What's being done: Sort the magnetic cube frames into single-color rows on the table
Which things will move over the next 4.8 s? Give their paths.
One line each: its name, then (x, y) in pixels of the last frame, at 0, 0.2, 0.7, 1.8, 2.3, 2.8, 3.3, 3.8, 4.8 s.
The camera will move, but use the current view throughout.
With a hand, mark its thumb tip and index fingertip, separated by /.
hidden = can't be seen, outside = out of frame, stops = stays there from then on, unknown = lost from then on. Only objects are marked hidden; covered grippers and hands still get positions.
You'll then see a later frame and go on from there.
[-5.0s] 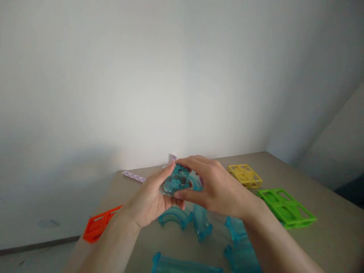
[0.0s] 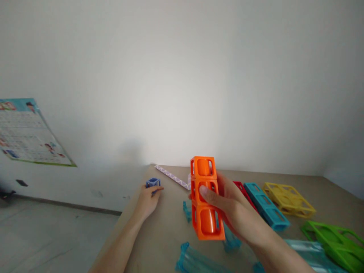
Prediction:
orange two-cube magnetic frame: (207, 210) (215, 203) (202, 196) (180, 189) (187, 194) (192, 189) (197, 185) (179, 152) (201, 163)
orange single magnetic cube frame: (204, 168) (212, 163) (216, 169) (226, 172) (213, 178) (214, 175) (206, 159) (204, 203) (205, 193)
left hand: (160, 190)/(163, 188) (159, 193)/(163, 192) (210, 192)/(208, 172) (190, 180)/(193, 177) (197, 190)/(199, 180) (206, 181)/(205, 171) (201, 163)/(205, 165) (176, 150)/(180, 150) (201, 160)/(201, 165)
right hand: (201, 184)/(198, 179) (207, 180)/(203, 172) (204, 180)/(206, 169) (222, 177)/(219, 167) (212, 188)/(212, 176) (211, 180)/(208, 175) (207, 177)/(208, 161) (199, 201)/(199, 179) (201, 187)/(210, 161)

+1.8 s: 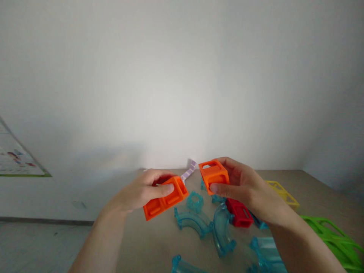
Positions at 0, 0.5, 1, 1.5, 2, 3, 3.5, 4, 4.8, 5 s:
orange two-cube magnetic frame: (166, 198) (177, 201) (182, 197) (189, 191) (167, 156) (192, 167) (191, 166) (191, 166) (191, 166) (194, 168)
orange single magnetic cube frame: (214, 176) (203, 183) (203, 179) (195, 162) (194, 210) (196, 198) (198, 196) (197, 196) (198, 198) (199, 199)
left hand: (176, 187)/(181, 183) (185, 196)/(188, 185) (194, 186)/(194, 175) (189, 167)/(193, 168) (162, 154)/(166, 154) (188, 164)/(189, 168) (186, 163)/(191, 165) (187, 163)/(190, 164) (185, 164)/(190, 165) (188, 166)/(191, 165)
right hand: (209, 182)/(207, 170) (200, 194)/(200, 181) (199, 186)/(196, 180) (194, 182)/(196, 164) (187, 209)/(188, 183) (190, 192)/(198, 163) (191, 188)/(198, 162) (189, 189)/(198, 161) (190, 189)/(198, 162) (191, 189)/(194, 166)

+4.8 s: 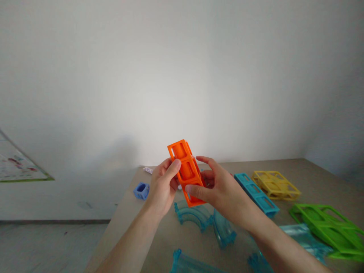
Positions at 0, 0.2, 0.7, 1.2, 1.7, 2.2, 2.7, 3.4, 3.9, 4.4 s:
orange two-cube magnetic frame: (184, 161) (186, 163) (220, 182) (267, 153) (226, 167) (234, 166) stops
orange single magnetic cube frame: (194, 193) (194, 195) (227, 215) (261, 170) (217, 168) stops
purple and white snake puzzle: (179, 187) (179, 187) (179, 187) (179, 187) (179, 187) (179, 182) (181, 177) (179, 167) (172, 156) (182, 162)
left hand: (181, 160)/(187, 160) (184, 162)/(188, 160) (209, 184)/(210, 169) (201, 179)/(200, 171) (181, 166)/(183, 165) (178, 185)/(182, 177) (176, 180)/(184, 172) (181, 168)/(181, 155) (174, 153)/(178, 160) (189, 167)/(188, 165)
right hand: (187, 185)/(195, 157) (188, 185)/(191, 161) (219, 187)/(214, 172) (262, 159)/(266, 144) (220, 168)/(219, 163) (215, 165)/(208, 154) (208, 184)/(200, 170) (190, 191)/(190, 183) (184, 177)/(182, 191) (195, 186)/(205, 200)

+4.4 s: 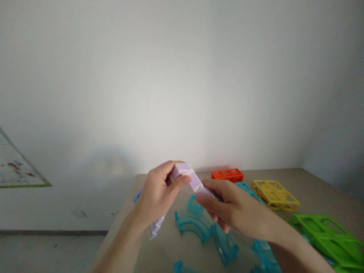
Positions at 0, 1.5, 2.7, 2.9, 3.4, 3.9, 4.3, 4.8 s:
purple and white snake puzzle: (183, 170) (195, 189) (197, 175) (195, 176) (195, 186) (200, 181) (157, 188) (139, 188)
left hand: (190, 175)/(189, 173) (191, 196)/(201, 179) (195, 177)/(194, 189) (193, 181)/(196, 179) (185, 183)/(195, 179) (176, 169)/(158, 146) (128, 153)/(140, 160) (101, 154)/(120, 156)
right hand: (196, 194)/(205, 208) (203, 192)/(204, 212) (198, 183)/(205, 193) (197, 178)/(208, 199) (194, 189)/(199, 213) (199, 173)/(202, 199) (173, 200)/(166, 229) (170, 202)/(163, 235)

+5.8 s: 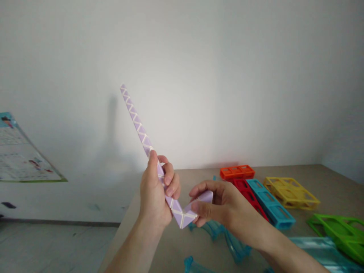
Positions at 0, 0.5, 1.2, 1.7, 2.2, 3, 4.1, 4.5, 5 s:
purple and white snake puzzle: (159, 168) (134, 164) (127, 159) (177, 186) (196, 212) (198, 220) (181, 214) (178, 212) (178, 213)
left hand: (156, 151)/(168, 161) (135, 153)/(150, 165) (131, 156)/(151, 171) (180, 184)/(179, 184) (198, 215)/(197, 214) (189, 220)/(190, 210) (181, 213)/(179, 204) (182, 213)/(181, 205) (188, 221)/(185, 209)
right hand: (188, 208)/(189, 199) (185, 199)/(194, 232) (177, 220)/(184, 241) (237, 188)/(232, 188) (214, 219)/(212, 223) (216, 224)/(214, 228) (200, 240)/(182, 226) (189, 238)/(186, 232) (191, 213)/(194, 219)

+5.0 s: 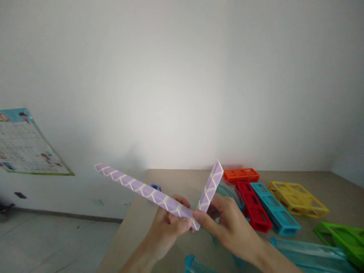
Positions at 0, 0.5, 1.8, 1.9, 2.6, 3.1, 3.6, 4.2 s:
purple and white snake puzzle: (181, 211) (183, 210) (169, 211) (170, 212) (195, 198) (201, 200) (204, 199) (201, 208)
left hand: (190, 220)/(188, 208) (196, 221)/(186, 202) (168, 208)/(183, 199) (167, 212)/(187, 207) (177, 204)/(184, 217) (189, 211)/(195, 224) (186, 205)/(195, 229) (185, 199)/(193, 227)
right hand: (194, 212)/(197, 218) (195, 205)/(197, 213) (213, 189)/(207, 183) (207, 191)/(203, 187) (207, 185)/(208, 195) (198, 196)/(200, 200) (196, 198)/(202, 199) (196, 211)/(195, 205)

